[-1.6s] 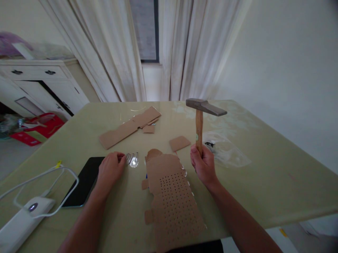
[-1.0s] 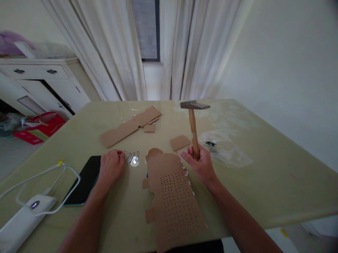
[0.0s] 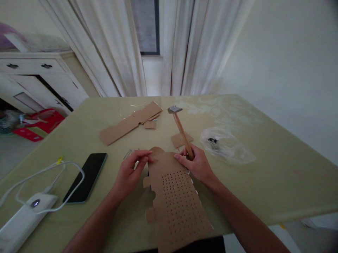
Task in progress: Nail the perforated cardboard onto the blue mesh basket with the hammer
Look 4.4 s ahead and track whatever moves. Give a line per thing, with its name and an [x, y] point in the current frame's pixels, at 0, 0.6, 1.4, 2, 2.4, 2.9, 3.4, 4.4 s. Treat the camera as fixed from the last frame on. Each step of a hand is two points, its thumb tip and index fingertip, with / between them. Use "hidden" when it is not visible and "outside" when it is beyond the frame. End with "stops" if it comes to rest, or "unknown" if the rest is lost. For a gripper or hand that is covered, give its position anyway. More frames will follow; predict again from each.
perforated cardboard sheet: [175, 194] [176, 194] [177, 199] [177, 200] [176, 200] [176, 200] [172, 199] [172, 201]
right hand: [175, 155]/[183, 158] [175, 155]/[184, 157] [175, 157]/[185, 157] [174, 157]/[184, 157] [172, 159]/[183, 157] [171, 160]/[182, 157] [173, 159]/[183, 157] [171, 162]/[183, 159]

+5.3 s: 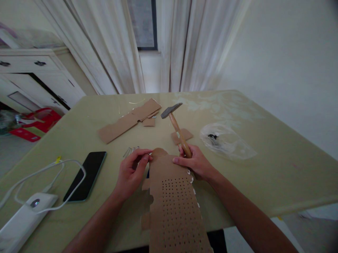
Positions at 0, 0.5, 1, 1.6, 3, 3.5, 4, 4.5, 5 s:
wooden-handled hammer: [177, 129] [174, 132] [173, 132] [172, 133] [171, 135] [171, 135] [170, 135] [186, 127] [215, 130]
perforated cardboard sheet: [173, 198] [173, 199] [173, 201] [172, 198] [171, 197] [171, 198] [172, 198] [173, 208] [173, 208]
blue mesh basket: [148, 174] [148, 174] [147, 174] [148, 174] [147, 174] [147, 175] [147, 175] [147, 185] [148, 196]
small metal nail: [150, 154] [150, 156] [142, 148] [158, 155] [158, 154] stops
left hand: [148, 155]/[152, 152] [147, 158]/[153, 154] [141, 148]/[142, 146] [154, 154]/[154, 153] [155, 153]/[158, 153] [155, 154]/[158, 154] [156, 155]/[158, 156] [157, 154]/[160, 156] [159, 154]/[160, 154]
right hand: [171, 160]/[182, 156] [169, 167]/[180, 157] [169, 167]/[180, 158] [169, 168]/[180, 158] [169, 167]/[179, 160] [169, 166]/[179, 159] [169, 166]/[179, 159] [184, 143]/[190, 153] [203, 129]/[208, 141]

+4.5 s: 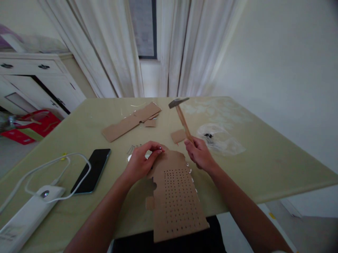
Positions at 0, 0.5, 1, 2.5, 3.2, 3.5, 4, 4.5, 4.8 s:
wooden-handled hammer: [185, 126] [210, 125] [192, 133] [186, 140] [186, 143] [188, 141] [185, 146] [184, 149] [185, 143]
left hand: [160, 149]/[162, 151] [161, 149]/[162, 149] [161, 148]/[163, 149] [161, 149]/[164, 150] [162, 150]/[163, 151] [161, 150]/[164, 151] [160, 151]/[162, 152] [167, 161]/[166, 149] [167, 162]/[166, 149]
right hand: [184, 138]/[189, 148] [200, 125]/[204, 135] [186, 136]/[198, 147] [182, 144]/[193, 150] [184, 148]/[194, 155] [184, 146]/[193, 152] [183, 150]/[193, 156] [183, 153]/[191, 159] [182, 148]/[191, 156]

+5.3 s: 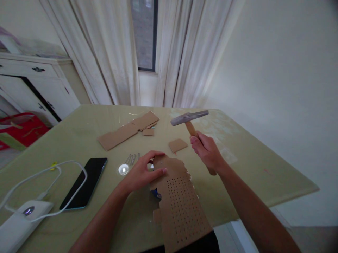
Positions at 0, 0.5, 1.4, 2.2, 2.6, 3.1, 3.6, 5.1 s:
wooden-handled hammer: [196, 138] [210, 138] stops
blue mesh basket: [156, 195] [156, 195] [156, 195] [156, 195] [156, 195] [156, 195] [156, 195] [158, 186]
small metal nail: hidden hidden [138, 145] [163, 157] [164, 159] [163, 159] [165, 159] [166, 161]
left hand: [166, 168]/[164, 155] [139, 150]/[138, 151] [138, 146]/[139, 145] [160, 156]/[164, 157] [161, 157]/[165, 159] [161, 158]/[165, 159] [161, 158]/[167, 157] [163, 161]/[168, 161]
right hand: [190, 136]/[194, 145] [207, 139]/[203, 146] [207, 139]/[203, 146] [210, 137]/[206, 145] [210, 138]/[205, 146] [209, 138]/[205, 145] stops

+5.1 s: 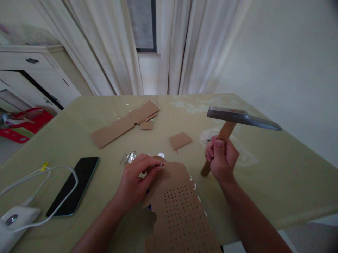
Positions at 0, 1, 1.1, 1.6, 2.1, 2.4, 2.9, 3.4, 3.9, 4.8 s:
wooden-handled hammer: [221, 139] [221, 138] [221, 138] [219, 139] [221, 138] [214, 143] [196, 158] [193, 161] [194, 154] [190, 165]
left hand: [158, 166]/[163, 166] [158, 162]/[163, 163] [159, 163]/[163, 164] [158, 163]/[162, 163] [159, 164]/[163, 162] [160, 165]/[163, 163] [161, 164]/[164, 163] [161, 165]/[165, 164] [161, 165]/[166, 165] [166, 173]/[164, 162]
right hand: [217, 139]/[211, 147] [218, 137]/[212, 146] [218, 137]/[212, 147] [216, 139]/[209, 148] [218, 138]/[211, 148] [210, 140]/[209, 153] [187, 163]/[203, 169] [185, 164]/[200, 169] [185, 160]/[199, 166] [186, 169]/[198, 173]

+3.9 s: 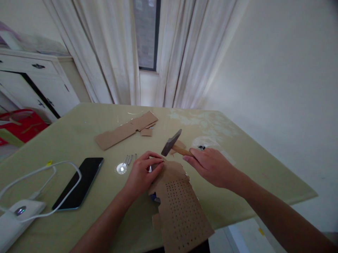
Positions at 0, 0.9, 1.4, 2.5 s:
wooden-handled hammer: [189, 154] [184, 164] [195, 142] [204, 142]
left hand: [162, 163]/[165, 163] [165, 171]/[164, 162] [156, 157]/[156, 154] [127, 157]/[124, 160]
right hand: [182, 157]/[192, 163] [181, 167]/[191, 171] [189, 141]/[195, 152] [199, 143]/[198, 151]

